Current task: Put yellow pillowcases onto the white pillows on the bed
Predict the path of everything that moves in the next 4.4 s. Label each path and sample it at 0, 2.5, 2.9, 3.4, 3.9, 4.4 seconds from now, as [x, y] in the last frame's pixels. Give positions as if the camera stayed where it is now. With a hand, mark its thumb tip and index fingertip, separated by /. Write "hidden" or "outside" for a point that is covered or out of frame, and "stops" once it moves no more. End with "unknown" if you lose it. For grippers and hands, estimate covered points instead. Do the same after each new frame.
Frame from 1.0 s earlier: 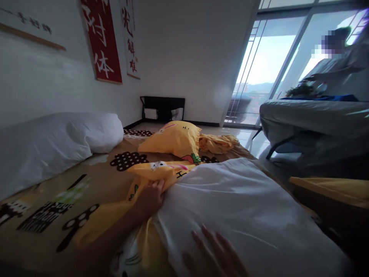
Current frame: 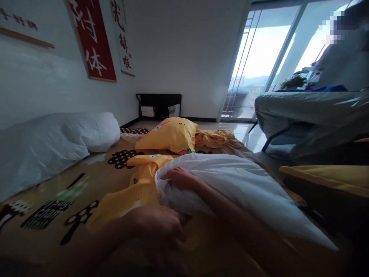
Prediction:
white pillow: [234, 189] [215, 211] [216, 209] [216, 209] [209, 211] [209, 211]
yellow cartoon pillowcase: [138, 189] [131, 192] [135, 184] [136, 184] [133, 184] [133, 187]
left hand: [166, 242]/[167, 245] [138, 270]/[133, 263] [148, 247]/[143, 255] [157, 173]/[162, 172] [169, 158]/[168, 165] [156, 184]/[161, 177]
right hand: [172, 181]/[161, 180] [155, 218]/[151, 215] [176, 196]/[175, 176] [173, 202]/[167, 198] [163, 185]/[164, 184] [172, 188]/[168, 181]

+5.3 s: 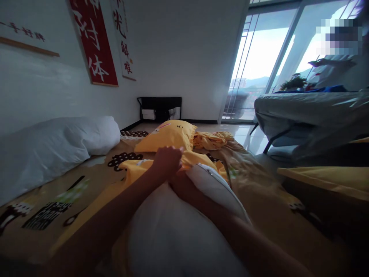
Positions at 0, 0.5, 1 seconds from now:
white pillow: [200, 215] [197, 215] [187, 218]
left hand: [177, 162]/[177, 159] [168, 178]/[169, 176] [183, 162]/[181, 162]

